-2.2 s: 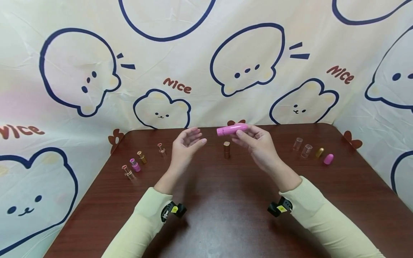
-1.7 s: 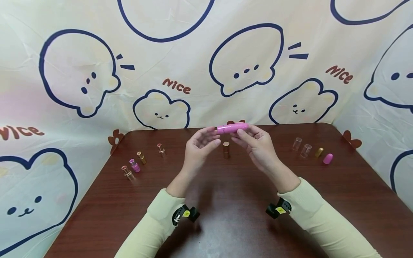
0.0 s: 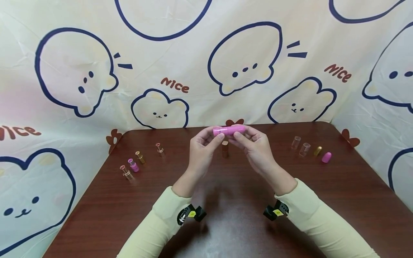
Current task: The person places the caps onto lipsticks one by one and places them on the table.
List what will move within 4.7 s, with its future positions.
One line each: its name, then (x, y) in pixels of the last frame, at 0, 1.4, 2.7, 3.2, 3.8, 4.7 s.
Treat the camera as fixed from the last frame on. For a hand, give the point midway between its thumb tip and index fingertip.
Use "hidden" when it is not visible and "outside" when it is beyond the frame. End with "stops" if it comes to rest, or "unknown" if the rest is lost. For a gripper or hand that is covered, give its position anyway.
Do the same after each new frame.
pink lipstick base: (218, 131) (188, 132) (172, 142) (168, 145) (163, 148) (159, 150)
pink lipstick cap: (234, 129) (270, 127) (297, 137) (310, 142) (317, 149) (314, 154)
left hand: (218, 132) (181, 132) (166, 140) (161, 146) (159, 150) (158, 153)
right hand: (230, 130) (264, 127) (291, 138) (304, 142) (311, 151) (309, 161)

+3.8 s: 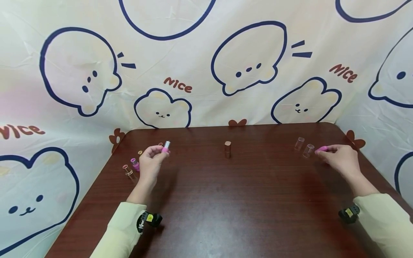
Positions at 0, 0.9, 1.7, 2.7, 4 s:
pink lipstick base: (166, 148) (162, 150) (160, 155) (161, 159) (162, 160)
pink lipstick cap: (322, 150) (319, 155) (317, 159) stops
left hand: (161, 150) (160, 153) (159, 157) stops
right hand: (316, 152) (313, 162) (313, 166) (313, 166) (273, 148)

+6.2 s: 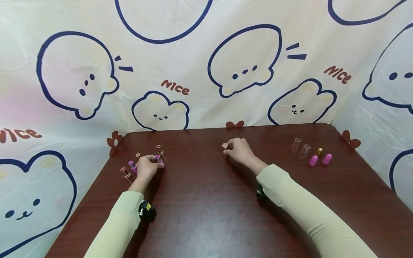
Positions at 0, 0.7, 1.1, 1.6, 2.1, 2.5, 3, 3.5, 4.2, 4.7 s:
rose-gold lipstick base: (225, 156) (227, 155) (230, 150) (230, 147) (226, 138) (224, 133) (223, 127) (224, 122) stops
rose-gold lipstick cap: (225, 147) (228, 145) (233, 143) (237, 139) (238, 132) (237, 128) (238, 124) stops
left hand: (157, 162) (156, 161) (154, 158) (153, 153) (163, 147) (178, 144) (197, 140) (211, 132) (217, 124) (219, 123)
right hand: (220, 149) (223, 147) (227, 144) (234, 140) (237, 132) (236, 128) (236, 125) stops

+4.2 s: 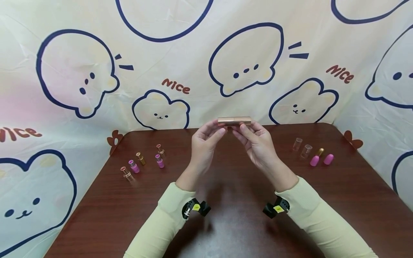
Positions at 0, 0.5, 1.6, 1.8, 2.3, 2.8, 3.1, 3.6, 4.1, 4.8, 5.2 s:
rose-gold lipstick base: (223, 122) (222, 122) (209, 123) (206, 124) (197, 127) (194, 133) (194, 133) (190, 138) (184, 142) (179, 146) (178, 149)
rose-gold lipstick cap: (240, 121) (240, 121) (257, 117) (258, 118) (263, 120) (267, 124) (272, 125) (276, 130) (283, 134) (291, 143) (288, 149)
left hand: (218, 124) (220, 123) (199, 123) (196, 124) (187, 127) (184, 131) (187, 134) (186, 139) (180, 145) (176, 149) (176, 152)
right hand: (237, 121) (236, 122) (251, 118) (252, 118) (257, 120) (262, 124) (266, 125) (272, 130) (279, 134) (285, 146) (284, 153)

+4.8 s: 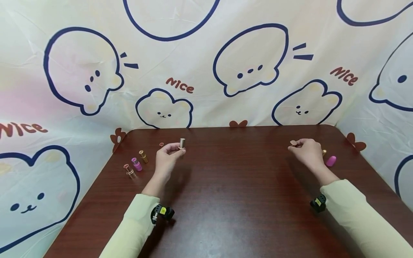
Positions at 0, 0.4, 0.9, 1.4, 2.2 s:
rose-gold lipstick cap: (294, 143) (291, 150) (290, 153) (291, 154) hidden
right hand: (288, 147) (286, 153) (286, 157) (286, 159) unknown

